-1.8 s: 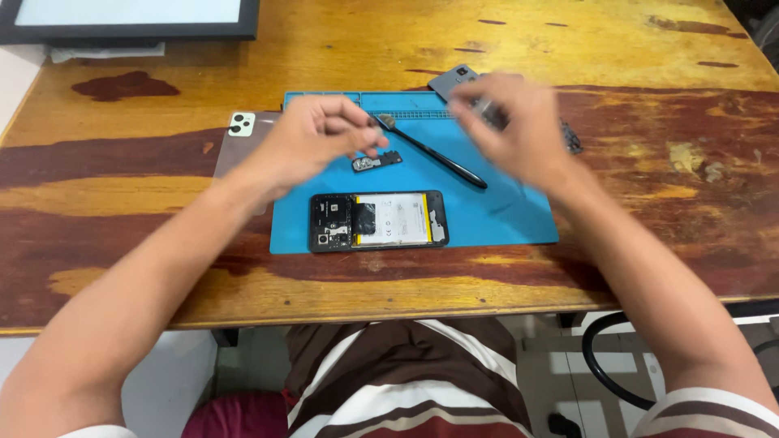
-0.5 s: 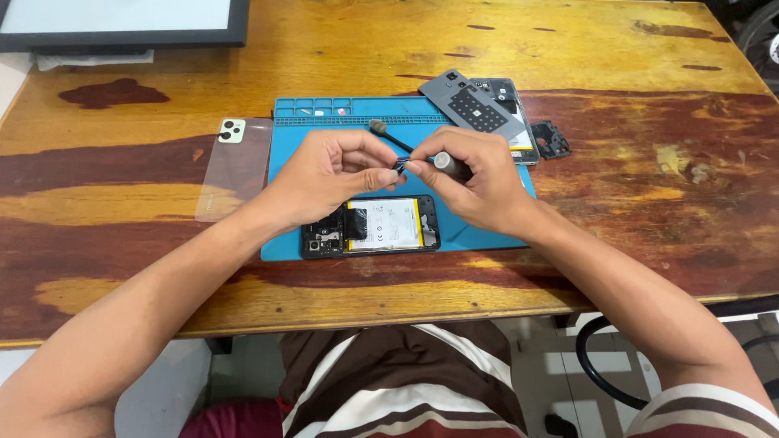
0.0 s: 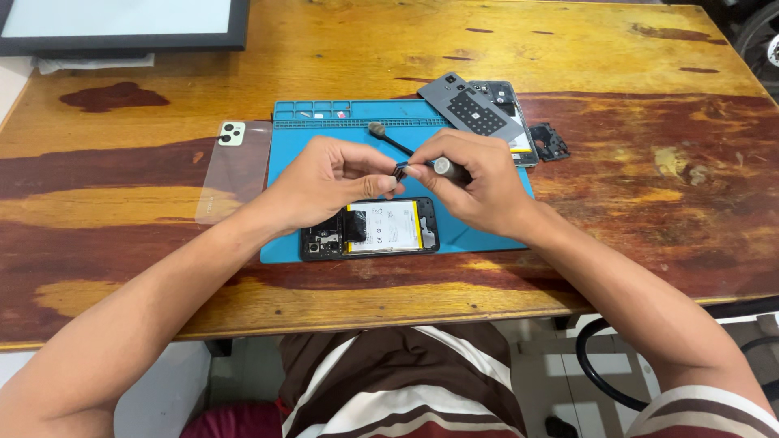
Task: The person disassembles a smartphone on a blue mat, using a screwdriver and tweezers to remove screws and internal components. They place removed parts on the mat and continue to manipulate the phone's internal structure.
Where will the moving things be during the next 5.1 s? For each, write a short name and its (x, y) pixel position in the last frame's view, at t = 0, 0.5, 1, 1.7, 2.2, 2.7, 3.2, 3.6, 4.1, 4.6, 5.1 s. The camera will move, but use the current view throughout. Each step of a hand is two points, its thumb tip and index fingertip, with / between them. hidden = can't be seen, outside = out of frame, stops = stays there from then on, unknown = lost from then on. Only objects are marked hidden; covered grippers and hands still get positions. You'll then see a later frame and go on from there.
black SIM card tray: (399, 172) (393, 174) (398, 182) (392, 172) (381, 164) (395, 174) (401, 179) (401, 181) (399, 183) (400, 177) (395, 174)
silver precision screwdriver: (448, 169) (451, 180) (446, 195) (454, 203) (457, 190) (456, 194) (464, 189) (465, 190) (464, 197) stops
left hand: (389, 183)/(401, 171) (392, 177)/(409, 165) (390, 186)/(408, 181) (388, 189)/(386, 167) (380, 177)/(382, 153) (392, 183)/(397, 161) (398, 190)/(401, 165) (398, 193)/(399, 169) (397, 191)/(397, 169) (395, 188)/(394, 163) (392, 184)/(392, 163)
right hand: (414, 170)/(417, 165) (405, 197)/(406, 147) (399, 208)/(398, 156) (404, 208)/(403, 150) (408, 196)/(411, 144) (403, 199)/(407, 159) (405, 193)/(407, 161) (407, 195)/(411, 169) (405, 196)/(408, 169) (401, 200)/(407, 166) (405, 198)/(408, 160)

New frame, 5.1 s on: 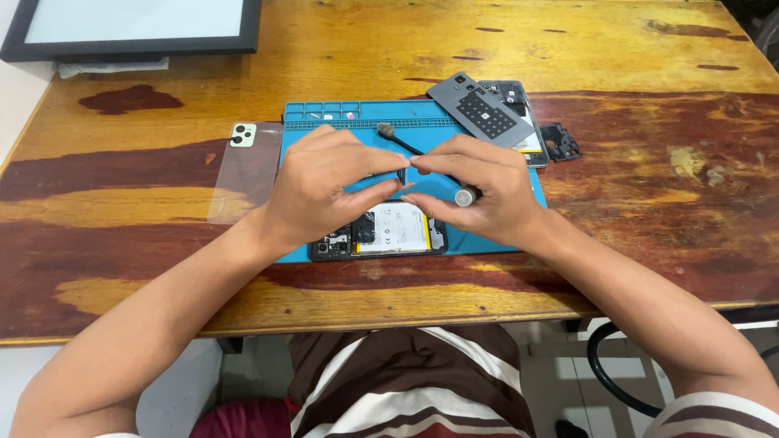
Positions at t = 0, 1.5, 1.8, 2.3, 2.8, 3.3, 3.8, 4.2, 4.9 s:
black SIM card tray: (402, 175) (275, 126) (274, 131) stops
silver precision screwdriver: (466, 196) (486, 161) (489, 164) (482, 162) (478, 166) (473, 169) stops
left hand: (399, 185)/(398, 164) (281, 140)/(259, 129) (266, 155)/(262, 104) (287, 167)/(283, 114) (258, 208)/(274, 117) (263, 205)/(271, 115) (271, 177)/(269, 115) (275, 164)/(279, 118) (272, 152)/(271, 121)
right hand: (411, 199)/(415, 161) (442, 162)/(444, 136) (444, 161)/(448, 134) (443, 167)/(446, 144) (442, 174)/(445, 153) (437, 179)/(441, 158) stops

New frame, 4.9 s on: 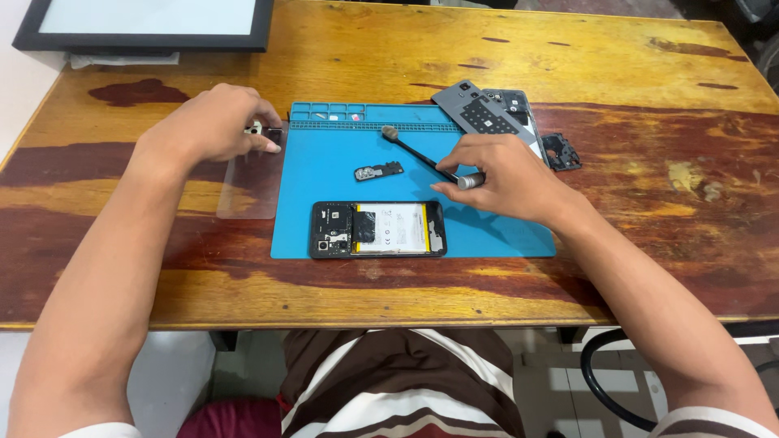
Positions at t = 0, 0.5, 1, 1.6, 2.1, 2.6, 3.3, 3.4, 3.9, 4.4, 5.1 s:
silver precision screwdriver: (471, 180) (470, 183) (468, 180) (471, 182) (471, 182) (470, 172) (459, 165) (456, 166) (450, 164) (458, 165) (475, 168)
small black speaker cover: (379, 172) (379, 172) (376, 170) (255, 124) (270, 136) (264, 151) stops
opened black smartphone with exposed battery: (377, 229) (377, 229) (377, 229) (377, 229) (377, 229) (377, 229) (377, 229) (377, 229) (377, 236) (373, 232) (385, 186)
left hand: (274, 153)/(274, 123) (320, 213)/(333, 153) (367, 184)/(359, 165) (253, 126)/(233, 120) (279, 144)/(241, 140) (342, 264)/(354, 184) (303, 271)/(326, 201) (302, 273)/(327, 201) (331, 274)/(345, 199) (349, 271)/(352, 201) (367, 184)/(358, 133)
right hand: (438, 191)/(441, 170) (440, 195)/(440, 174) (442, 197)/(442, 173) (445, 197)/(446, 173) (443, 198)/(445, 174) (453, 184)/(456, 165) (452, 175)/(452, 150) (451, 174)/(452, 152) (449, 174)/(449, 155) (422, 188)/(424, 158) (411, 198)/(428, 186)

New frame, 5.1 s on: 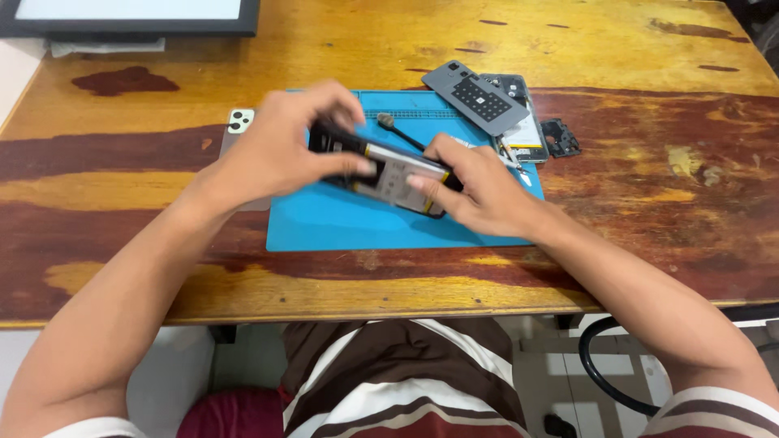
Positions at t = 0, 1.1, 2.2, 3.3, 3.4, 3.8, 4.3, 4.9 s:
opened black smartphone with exposed battery: (385, 172) (293, 140) (292, 141) (305, 141) (306, 140) (308, 141) (312, 138) (317, 139)
flat metal pry tool: (511, 159) (512, 153) (563, 155) (315, 110) (311, 114) (319, 107) (323, 108) (316, 102)
left hand: (366, 170)/(356, 118) (226, 53)/(288, 76) (207, 55)/(300, 81) (237, 62)/(292, 101) (239, 63)/(292, 103) (240, 60)/(293, 104) (246, 61)/(296, 96) (254, 59)/(302, 102)
right hand: (411, 183)/(428, 171) (508, 141)/(520, 135) (567, 161)/(560, 150) (329, 121)/(317, 104) (321, 126)/(311, 107) (332, 121)/(320, 98) (336, 124)/(324, 102) (345, 135)/(319, 90)

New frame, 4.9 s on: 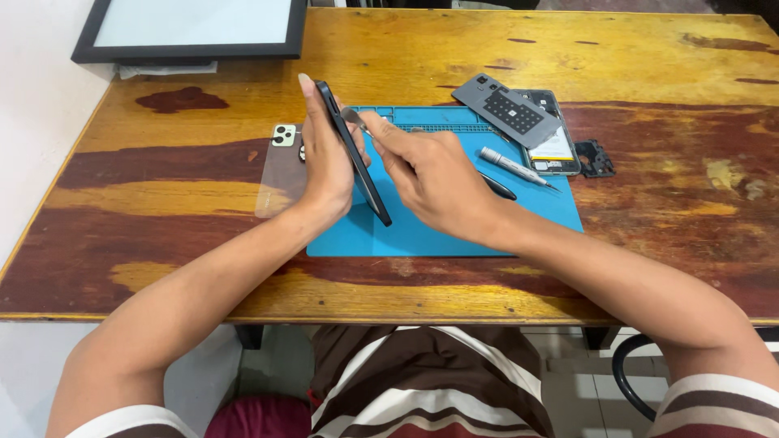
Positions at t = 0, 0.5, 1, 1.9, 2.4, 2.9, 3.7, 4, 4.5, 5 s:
opened black smartphone with exposed battery: (354, 153) (357, 152) (362, 140) (365, 138) (365, 138) (342, 116) (356, 110) (353, 104) (345, 104) (321, 88)
flat metal pry tool: (358, 120) (360, 119) (382, 111) (390, 121) (387, 121) (373, 164) hidden hidden hidden hidden
left hand: (301, 83)/(340, 120) (306, 87)/(346, 119) (334, 85)/(368, 106) (350, 79)/(384, 112) (347, 76)/(374, 110) (315, 56)/(358, 89) (360, 80)/(368, 93) (348, 78)/(359, 87) (335, 76)/(348, 83) (333, 66)/(333, 46)
right hand: (382, 149)/(360, 109) (384, 149)/(364, 111) (384, 138)/(372, 103) (370, 236)/(386, 143) (372, 245)/(396, 151) (355, 217)/(391, 191) (353, 195)/(383, 210) (353, 194)/(370, 205) (350, 194)/(385, 218) (385, 167)/(390, 119)

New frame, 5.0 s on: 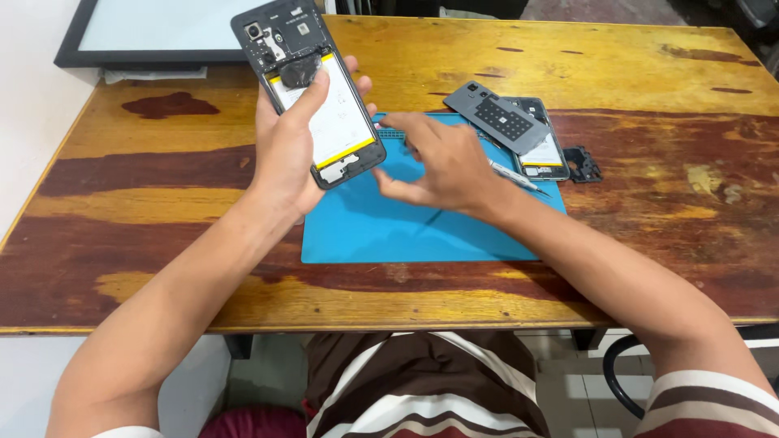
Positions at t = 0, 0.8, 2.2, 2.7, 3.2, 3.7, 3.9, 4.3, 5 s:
opened black smartphone with exposed battery: (312, 94) (327, 116) (338, 125) (338, 126) (335, 121) (339, 127) (339, 127) (326, 111) (340, 114)
flat metal pry tool: hidden (452, 147) (398, 167) (402, 166) (384, 172) (382, 177) (384, 177) (397, 155) (370, 150)
left hand: (323, 71)/(323, 52) (336, 96)/(331, 77) (310, 77)/(344, 128) (308, 80)/(340, 127) (308, 75)/(343, 119) (316, 75)/(349, 119) (316, 75)/(349, 120) (295, 57)/(332, 107) (316, 65)/(343, 101)
right hand: (376, 173)/(381, 125) (387, 175)/(382, 157) (361, 204)/(343, 144) (362, 196)/(344, 142) (358, 210)/(335, 145) (357, 221)/(331, 154) (357, 220)/(332, 159) (354, 199)/(347, 141) (374, 153)/(370, 171)

